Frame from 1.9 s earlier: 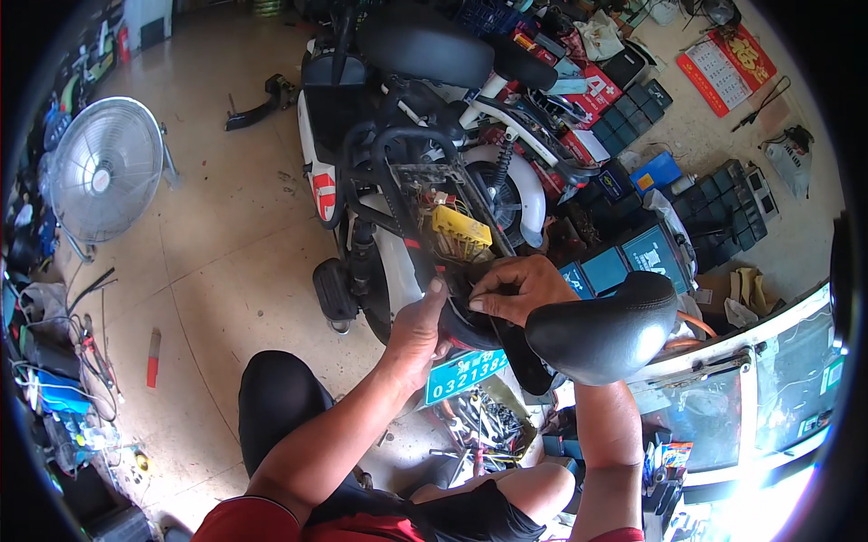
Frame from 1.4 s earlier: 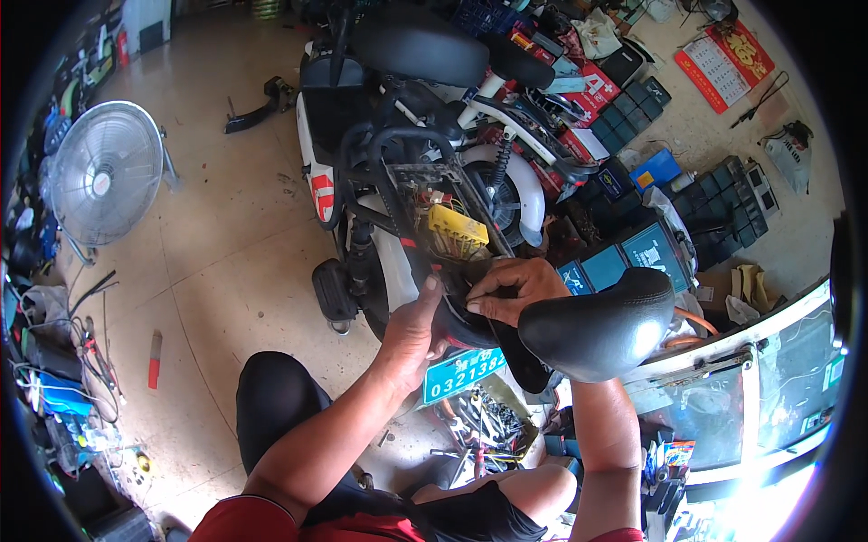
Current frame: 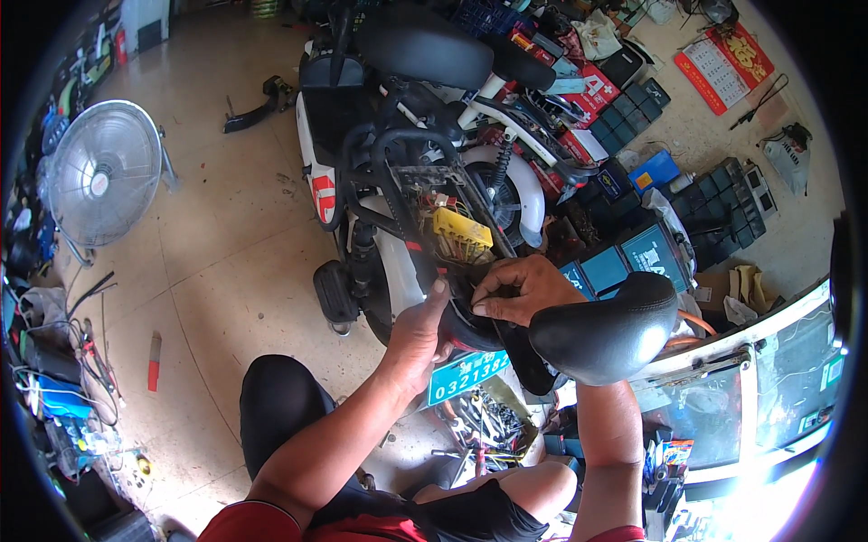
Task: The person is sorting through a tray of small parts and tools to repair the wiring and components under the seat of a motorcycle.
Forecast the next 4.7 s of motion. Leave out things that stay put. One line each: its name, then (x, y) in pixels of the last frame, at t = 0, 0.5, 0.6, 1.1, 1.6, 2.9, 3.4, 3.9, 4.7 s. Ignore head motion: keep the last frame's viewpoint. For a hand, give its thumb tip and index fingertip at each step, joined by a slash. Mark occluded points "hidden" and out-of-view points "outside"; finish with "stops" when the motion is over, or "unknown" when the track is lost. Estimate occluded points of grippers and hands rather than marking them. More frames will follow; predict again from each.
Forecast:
left hand: (442, 280)/(457, 306) (436, 278)/(456, 311) (438, 278)/(455, 311) (442, 276)/(455, 307) (442, 276)/(444, 321) (437, 281)/(438, 301) (437, 278)/(426, 294) stops
right hand: (486, 312)/(480, 304) (485, 309)/(480, 306) (486, 310)/(482, 307) (479, 312)/(478, 304) (478, 309)/(478, 304) (492, 362)/(502, 313) (441, 341)/(480, 297) (425, 342)/(509, 286) (428, 340)/(490, 285)

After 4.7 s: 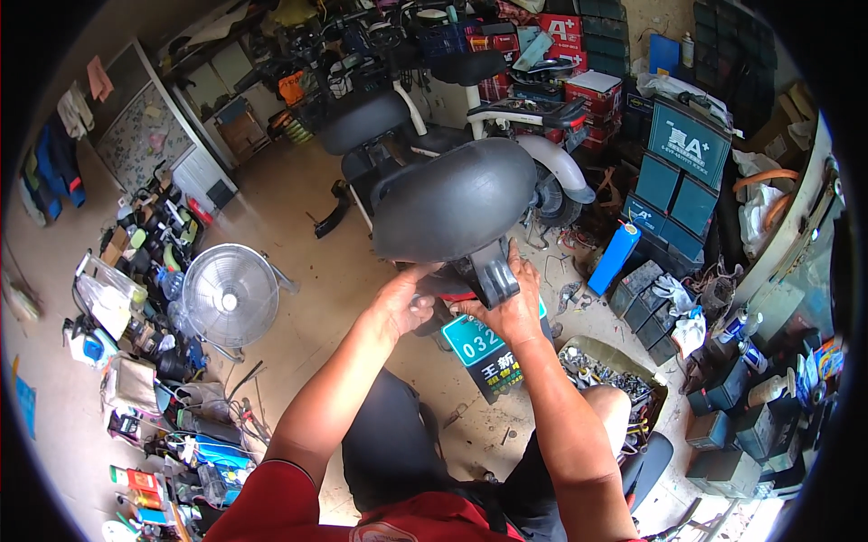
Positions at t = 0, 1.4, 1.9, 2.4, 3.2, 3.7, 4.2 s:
right hand: (455, 313)/(501, 250) (460, 313)/(518, 244) (460, 314)/(518, 245) unknown

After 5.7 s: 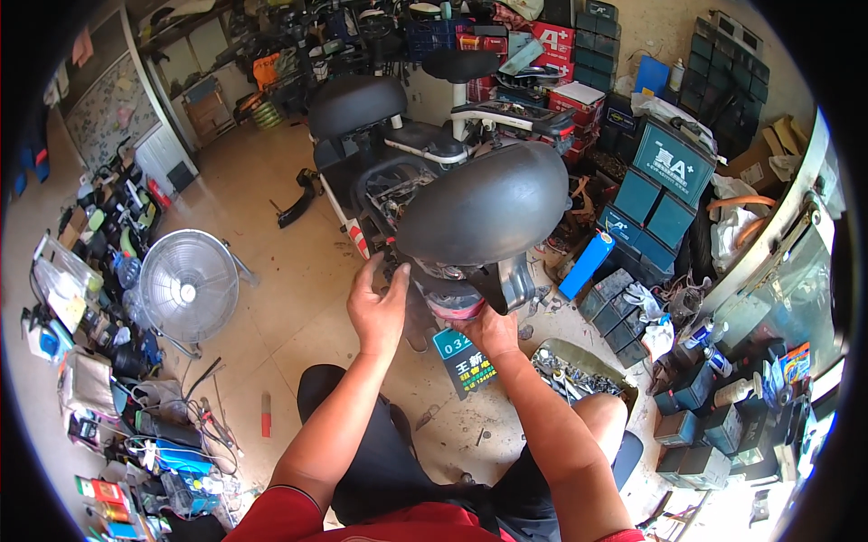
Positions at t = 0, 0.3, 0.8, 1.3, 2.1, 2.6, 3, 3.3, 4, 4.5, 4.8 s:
round silver washer: hidden hidden hidden hidden (497, 406) (529, 410) (478, 434) hidden hidden hidden hidden
dark metal bolt: hidden hidden hidden hidden (588, 377) (636, 376) (558, 421) (502, 432) (475, 442) (486, 433) (493, 428)
left hand: (406, 266)/(402, 269) (441, 266)/(435, 244) (423, 259)/(424, 239) (372, 240)/(374, 234) (514, 383)/(521, 388) (539, 396)/(551, 392) (490, 419)/(497, 424) (503, 428)/(507, 441) (470, 434)/(477, 425) (558, 391)/(566, 381) (565, 391)/(555, 390)
right hand: (449, 313)/(476, 274) (443, 321)/(478, 280) (451, 338)/(497, 285) (469, 345)/(508, 295) (584, 384)/(580, 375) (640, 377)/(635, 369) (568, 417)/(563, 414) (515, 438)/(512, 432) (576, 392)/(579, 392) (567, 389)/(573, 384) (558, 408)/(574, 394)

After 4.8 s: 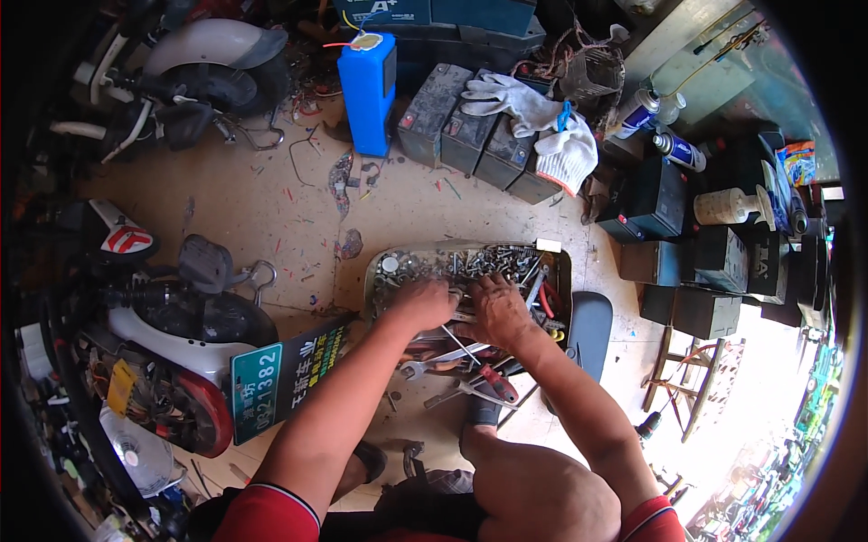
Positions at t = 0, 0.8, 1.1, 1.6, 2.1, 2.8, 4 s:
bunch of metal wrenches and hand tools: (457, 328) (464, 335) (472, 339) (475, 344) (473, 344) (462, 340) (466, 346)
left hand: (455, 294)/(444, 288) (479, 323)/(444, 313) (482, 356)/(451, 317) (484, 380)/(466, 311) (469, 373)/(471, 314) (466, 373)/(468, 312) (467, 373)/(470, 330)
right hand: (457, 326)/(472, 286) (474, 340)/(495, 306) (487, 363)/(499, 324) (490, 370)/(502, 328) (486, 376)/(501, 325) (499, 370)/(484, 317) (484, 379)/(481, 327)

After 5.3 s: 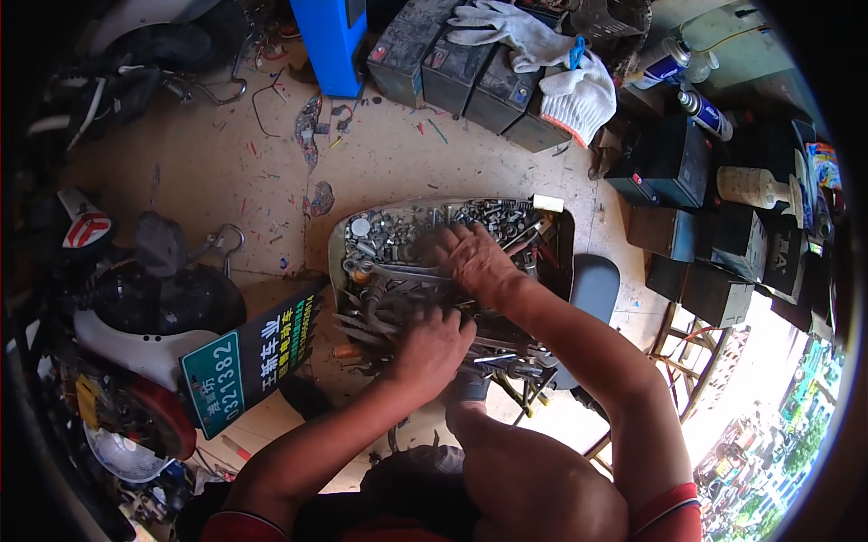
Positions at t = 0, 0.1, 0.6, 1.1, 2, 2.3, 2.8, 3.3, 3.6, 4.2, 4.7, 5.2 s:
long thin silver bolt: hidden hidden hidden hidden (478, 270) (490, 270) hidden hidden hidden hidden hidden (501, 266)
long silver combination wrench: (404, 271) (402, 271) (404, 258) (416, 228) stops
left hand: (447, 367)/(460, 324) (446, 368)/(458, 324) (447, 365)/(460, 324) (451, 362)/(463, 320) (453, 350)/(461, 323) (450, 362)/(462, 319) (450, 361)/(463, 318) (454, 343)/(460, 327) (455, 342)/(461, 326) (450, 360)/(465, 314) (452, 350)/(461, 319) (449, 353)/(462, 320)
right hand: (453, 269)/(435, 247) (451, 264)/(434, 245) (460, 265)/(443, 243) (483, 288)/(481, 286) (498, 279)/(499, 275) (504, 276)/(506, 270) (513, 253)/(511, 229) (518, 313)/(492, 292) (532, 292)/(527, 278) (525, 258)/(523, 258) (522, 260)/(524, 260) (499, 264)/(502, 263)

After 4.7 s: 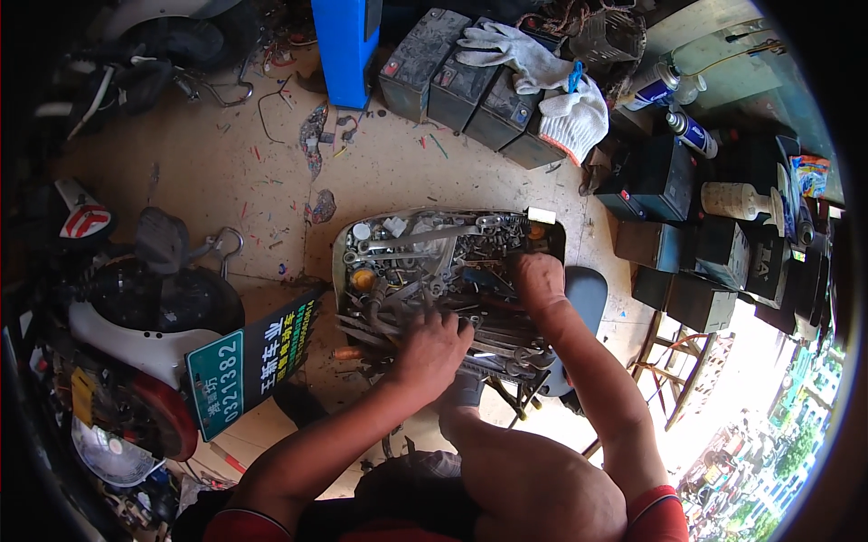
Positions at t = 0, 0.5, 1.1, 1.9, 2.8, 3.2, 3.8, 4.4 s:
long thin silver bolt: hidden (499, 275) (512, 268) hidden hidden (516, 266) stops
bunch of metal wrenches and hand tools: (442, 335) (443, 335) (449, 335) (452, 333) (448, 328) (467, 322) (467, 320) (482, 332)
left hand: (449, 355)/(460, 326) (447, 358)/(460, 326) (446, 364)/(463, 319) (442, 370)/(451, 336) (447, 361)/(454, 313) (474, 357)/(470, 294) (482, 330)/(466, 290) (463, 284)/(465, 260)
right hand: (517, 271)/(518, 271) (498, 273)/(500, 272) (524, 258)/(514, 253) (424, 295)/(422, 288) (472, 265)/(473, 258) (518, 271)/(507, 264) (487, 229)/(499, 231) (527, 255)/(511, 254)

